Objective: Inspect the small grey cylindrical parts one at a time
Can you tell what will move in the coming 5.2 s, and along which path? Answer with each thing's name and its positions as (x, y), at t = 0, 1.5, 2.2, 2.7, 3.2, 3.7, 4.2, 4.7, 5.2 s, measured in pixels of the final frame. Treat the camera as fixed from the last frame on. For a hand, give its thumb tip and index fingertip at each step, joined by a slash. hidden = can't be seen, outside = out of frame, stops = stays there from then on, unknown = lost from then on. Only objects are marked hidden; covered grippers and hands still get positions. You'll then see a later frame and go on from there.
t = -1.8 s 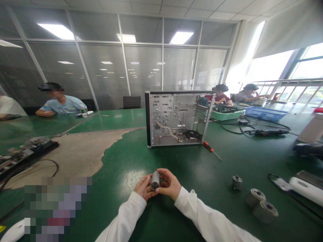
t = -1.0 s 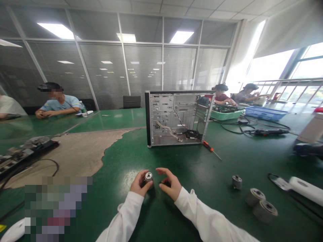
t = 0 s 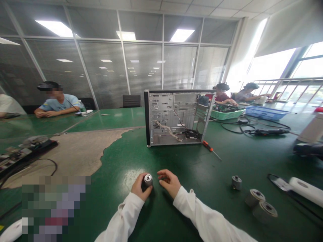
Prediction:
grey metal cylinder: (147, 182) (150, 182) (147, 179) (146, 180) (148, 186) (152, 194) (152, 194) (150, 190) (149, 189)
tiny dark metal insert: hidden (159, 172) (164, 176) stops
left hand: (150, 186)/(149, 175) (152, 186)/(151, 177) (144, 187)/(146, 172) (145, 188)/(146, 172) (149, 192)/(147, 177) (146, 210)/(142, 194) (147, 218)/(142, 199) (147, 201)/(146, 183) (146, 199)/(148, 186)
right hand: (161, 182)/(158, 174) (161, 176)/(159, 174) (175, 181)/(167, 173) (176, 180)/(169, 174) (177, 183)/(171, 177) (184, 206)/(178, 198) (183, 209)/(178, 200) (173, 191)/(167, 176) (171, 189)/(164, 176)

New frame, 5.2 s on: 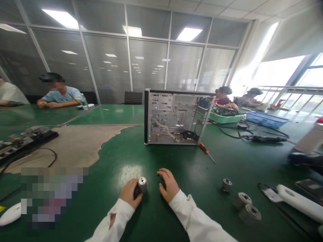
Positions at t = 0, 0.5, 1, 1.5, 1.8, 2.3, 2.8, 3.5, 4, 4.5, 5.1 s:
grey metal cylinder: (142, 185) (144, 186) (205, 232) (245, 233) (268, 233) (268, 233) (268, 233) (268, 233) (268, 233) (265, 239) (148, 188)
left hand: (139, 194)/(142, 182) (141, 197)/(145, 184) (145, 205)/(152, 196) (145, 203)/(152, 196) (145, 205)/(152, 197) (145, 204)/(152, 198) (145, 204)/(153, 198) (146, 204)/(153, 198) (147, 204)/(153, 198) (147, 204)/(153, 198) (142, 199)/(143, 181)
right hand: (163, 186)/(157, 173) (153, 197)/(150, 180) (208, 241)/(206, 215) outside/(257, 226) (164, 199)/(160, 181) (197, 207)/(191, 199) (275, 231)/(274, 223) (277, 231)/(275, 222) (285, 241)/(277, 227) (263, 240)/(272, 220) (152, 199)/(154, 174)

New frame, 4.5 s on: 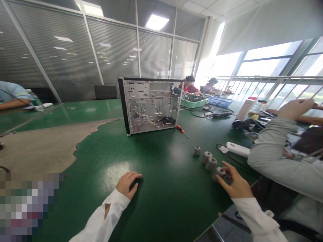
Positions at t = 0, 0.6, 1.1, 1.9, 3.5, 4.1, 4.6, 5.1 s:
grey metal cylinder: (220, 175) (136, 170) (136, 168) (128, 166) (140, 172) (138, 172) (139, 172) (128, 168)
left hand: (137, 183)/(142, 177) (131, 180)/(130, 166) (135, 171)/(135, 163) (126, 168)/(118, 162) unknown
right hand: (219, 176)/(222, 162) (141, 177)/(139, 156) (145, 172)/(142, 158) (144, 173)/(141, 160) (144, 174)/(140, 161) (145, 171)/(140, 164) (142, 166)/(139, 164) (147, 167)/(145, 165)

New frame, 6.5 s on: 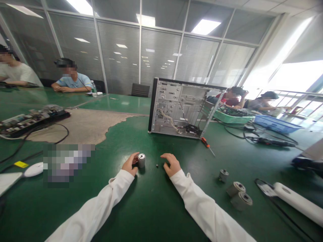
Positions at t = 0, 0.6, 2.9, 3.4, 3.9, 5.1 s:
grey metal cylinder: (141, 161) (158, 172) (254, 214) stops
left hand: (134, 169)/(139, 154) (139, 178)/(148, 162) unknown
right hand: (166, 165)/(160, 158) (158, 179)/(159, 161) (256, 209)/(257, 202) (257, 211)/(257, 203) (260, 212)/(261, 209) (232, 181)/(233, 177)

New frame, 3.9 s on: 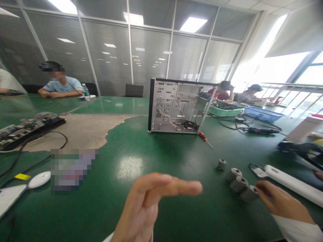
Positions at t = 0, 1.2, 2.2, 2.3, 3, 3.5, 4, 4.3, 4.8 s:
grey metal cylinder: (234, 175) (232, 170) (150, 157) (150, 157) (147, 154) (149, 157) stops
left hand: (151, 237)/(150, 195) (133, 161)/(136, 153) (150, 162)/(150, 152) (151, 161)/(151, 153) (145, 152)/(142, 151) (147, 153)/(151, 155) (149, 154)/(146, 153) (153, 158)/(146, 151) (151, 159)/(150, 151)
right hand: (257, 191)/(257, 188) (231, 168)/(232, 165) (159, 160)/(158, 148) (158, 158)/(158, 147) (157, 163)/(155, 152) (154, 163)/(155, 152) (156, 159)/(155, 152) (156, 159)/(156, 152) (156, 163)/(154, 153)

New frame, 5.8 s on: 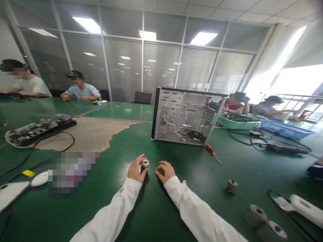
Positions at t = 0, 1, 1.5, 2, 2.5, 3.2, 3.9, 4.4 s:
grey metal cylinder: (145, 165) (143, 165) (147, 170) (186, 180) (242, 195) stops
left hand: (146, 168)/(144, 156) (143, 171)/(139, 156) (143, 176)/(143, 157) (154, 179)/(155, 164) (149, 173)/(152, 163) (137, 162)/(137, 156) (140, 163)/(140, 157) (140, 163)/(140, 157)
right hand: (158, 172)/(157, 171) (160, 176)/(155, 167) (153, 180)/(152, 163) (186, 195)/(182, 185) (192, 194)/(188, 179) (187, 181)/(183, 181) (249, 189)/(248, 188) (249, 202)/(252, 197)

